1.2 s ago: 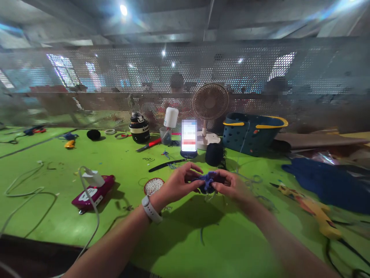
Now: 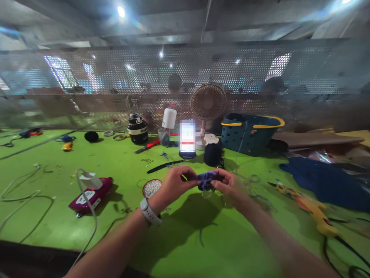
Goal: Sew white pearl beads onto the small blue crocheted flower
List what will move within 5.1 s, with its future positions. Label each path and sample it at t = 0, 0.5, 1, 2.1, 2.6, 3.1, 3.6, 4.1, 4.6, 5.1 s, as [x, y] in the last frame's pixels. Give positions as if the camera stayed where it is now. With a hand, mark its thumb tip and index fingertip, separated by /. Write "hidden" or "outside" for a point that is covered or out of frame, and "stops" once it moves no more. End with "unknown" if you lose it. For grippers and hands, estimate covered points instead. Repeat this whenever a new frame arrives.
small blue crocheted flower: [206, 181] [203, 185] [201, 189] [205, 177] [200, 174] [198, 175] [200, 176] [202, 184] [206, 185] [208, 188]
left hand: [201, 182]/[196, 181] [201, 188]/[197, 175] [198, 193]/[195, 179] [204, 176]/[195, 174] [198, 173]/[194, 170] [195, 171]/[190, 170] [200, 174]/[197, 171] [204, 180]/[201, 177] [208, 186]/[204, 181] [207, 190]/[204, 183]
right hand: [209, 182]/[208, 177] [207, 186]/[205, 180] [202, 190]/[202, 185] [207, 177]/[208, 175] [207, 173]/[207, 172] [217, 170]/[222, 159] [209, 180]/[204, 177] [212, 184]/[202, 175] [211, 177]/[209, 179] [211, 176]/[210, 184]

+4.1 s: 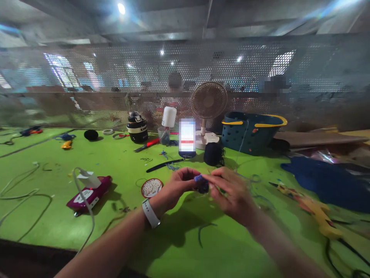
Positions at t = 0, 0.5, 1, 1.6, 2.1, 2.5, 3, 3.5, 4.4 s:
small blue crocheted flower: [201, 184] [205, 185] [208, 188] [207, 185] [198, 171] [199, 168] [206, 189] [208, 190] [205, 192]
left hand: [204, 180]/[200, 177] [207, 186]/[204, 180] [206, 190]/[204, 183] [207, 189]/[203, 181] [195, 176]/[197, 168] [196, 175]/[197, 167] [205, 187]/[206, 182] [204, 186]/[207, 185] [205, 190]/[203, 187]
right hand: [211, 184]/[202, 174] [210, 177]/[209, 179] [210, 175]/[209, 183] [216, 170]/[212, 179] [213, 171]/[208, 184] [209, 174]/[209, 176] [215, 188]/[215, 190] [216, 186]/[218, 188] [213, 181]/[215, 186]

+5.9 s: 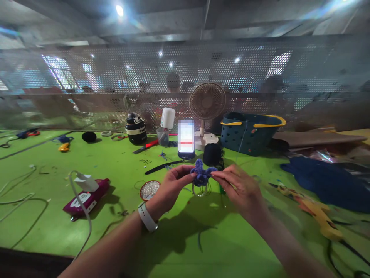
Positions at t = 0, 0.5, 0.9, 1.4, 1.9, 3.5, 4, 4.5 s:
small blue crocheted flower: [201, 174] [199, 172] [201, 175] [202, 176] [202, 176] [188, 165] [190, 166] [199, 171]
left hand: [199, 175]/[199, 170] [197, 173]/[196, 167] [198, 174]/[198, 169] [199, 177]/[199, 172] [200, 176]/[200, 172] [187, 168]/[182, 164] [188, 168]/[183, 164] [197, 183]/[201, 175]
right hand: [216, 177]/[211, 174] [216, 178]/[211, 176] [214, 176]/[213, 179] [211, 177]/[210, 176] [212, 174]/[215, 169] [365, 150]/[326, 146] [242, 168]/[226, 162] [202, 176]/[198, 175]

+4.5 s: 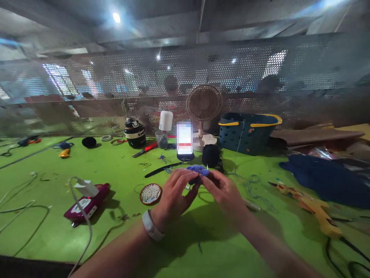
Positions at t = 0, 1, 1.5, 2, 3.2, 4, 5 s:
small blue crocheted flower: [197, 173] [200, 178] [200, 178] [200, 181] [197, 183] [194, 181] [193, 185]
left hand: [196, 184]/[199, 176] [201, 186]/[194, 172] [202, 187]/[199, 177] [202, 189]/[199, 178] [195, 181]/[200, 174] [196, 185]/[197, 174] [199, 190]/[201, 179]
right hand: [200, 177]/[196, 177] [206, 178]/[203, 180] [207, 179]/[206, 180] [208, 182]/[205, 179] [207, 194]/[198, 188] [216, 180]/[209, 162] [202, 188]/[200, 188]

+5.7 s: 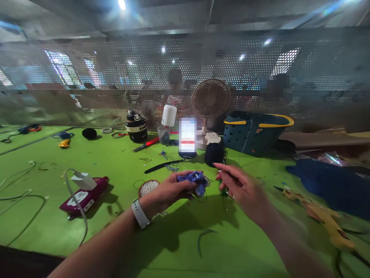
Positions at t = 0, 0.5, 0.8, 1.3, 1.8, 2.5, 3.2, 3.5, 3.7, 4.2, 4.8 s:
small blue crocheted flower: [195, 181] [195, 179] [195, 178] [195, 179] [197, 181] [198, 183] [196, 179] [195, 181] [195, 183] [196, 184] [189, 174]
sewing needle with thread: hidden [212, 181] [209, 181] [211, 184] [210, 182] hidden hidden hidden hidden hidden [236, 170]
left hand: [200, 185]/[201, 174] [199, 182]/[195, 173] [198, 181]/[195, 174] [198, 181]/[197, 176] [199, 182]/[198, 181] [199, 184]/[200, 182] [201, 179]/[198, 179] [201, 184]/[197, 183] [200, 186]/[198, 185] [204, 190]/[200, 187] [190, 178]/[194, 173]
right hand: [219, 175]/[211, 169] [215, 182]/[211, 186] [215, 185]/[208, 184] [217, 188]/[208, 184] [213, 183]/[211, 189] [209, 184]/[212, 187] [208, 186]/[204, 181] [203, 189]/[199, 185] [203, 190]/[200, 191] [203, 191]/[200, 188] [233, 162]/[233, 170]

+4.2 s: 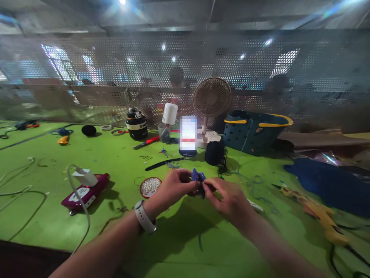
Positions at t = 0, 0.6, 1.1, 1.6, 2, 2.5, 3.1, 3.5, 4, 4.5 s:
small blue crocheted flower: [198, 181] [191, 171] [185, 167] [187, 168] [194, 172] [197, 174] [195, 174] [194, 173] [196, 179] [193, 173]
sewing needle with thread: hidden [237, 168] hidden hidden hidden hidden [221, 162] [208, 170] [208, 175] [210, 172]
left hand: [206, 187]/[201, 184] [191, 175]/[196, 170] [187, 170]/[189, 167] [187, 169]/[187, 168] [194, 172]/[193, 170] [201, 179]/[199, 172] [196, 175]/[195, 171] [195, 174]/[192, 171] [196, 179]/[192, 177] [195, 173]/[191, 171]
right hand: [205, 188]/[201, 185] [235, 159]/[234, 168] [306, 143]/[289, 149] unknown

